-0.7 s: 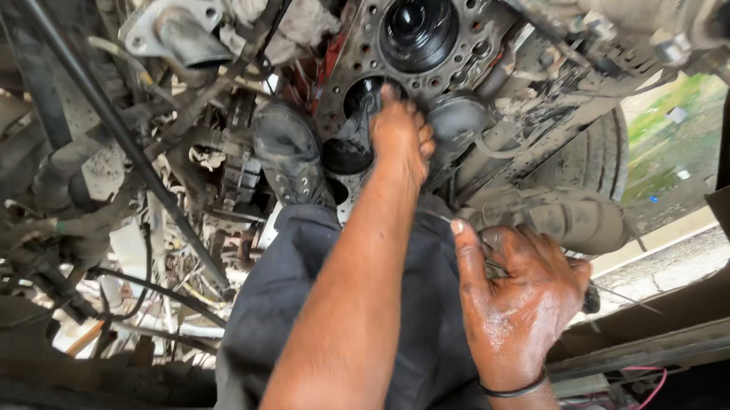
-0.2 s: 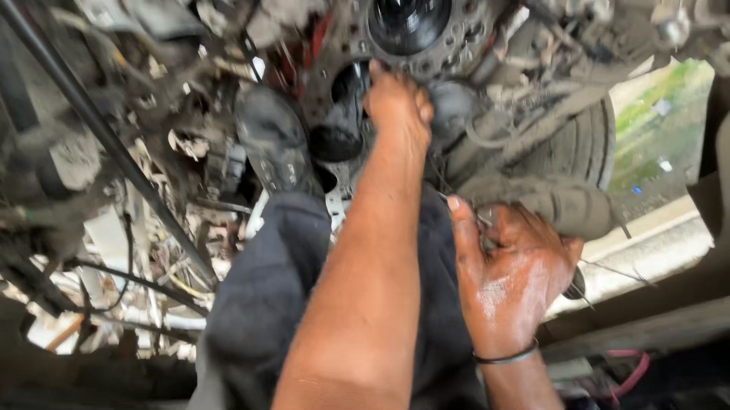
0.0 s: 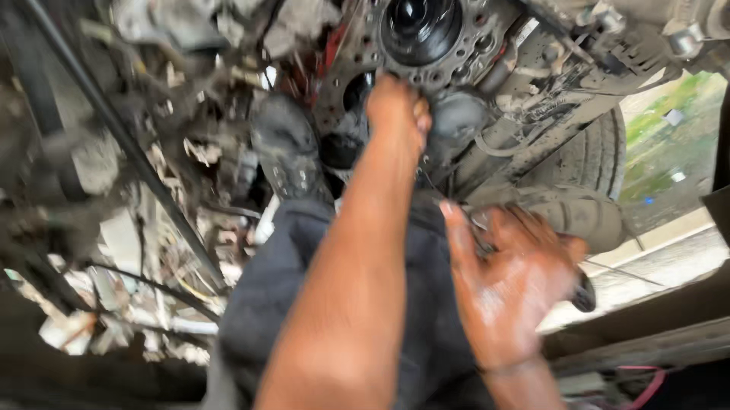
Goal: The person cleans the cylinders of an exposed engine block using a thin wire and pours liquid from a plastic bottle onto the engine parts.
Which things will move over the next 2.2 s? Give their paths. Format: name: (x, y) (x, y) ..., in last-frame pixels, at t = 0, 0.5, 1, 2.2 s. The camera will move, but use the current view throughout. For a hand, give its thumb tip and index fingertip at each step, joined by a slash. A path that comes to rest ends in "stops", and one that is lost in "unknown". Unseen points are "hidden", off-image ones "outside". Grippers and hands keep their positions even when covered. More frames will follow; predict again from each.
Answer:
thin metal wire bundle: (477, 233) (486, 242) (441, 237) (368, 241)
left hand: (379, 69)/(406, 88) (375, 70)/(399, 91) (390, 94)/(408, 108) (340, 221)/(360, 241)
right hand: (448, 207)/(482, 241) (442, 212)/(477, 238) (415, 236)/(448, 254) (401, 223)/(387, 221)

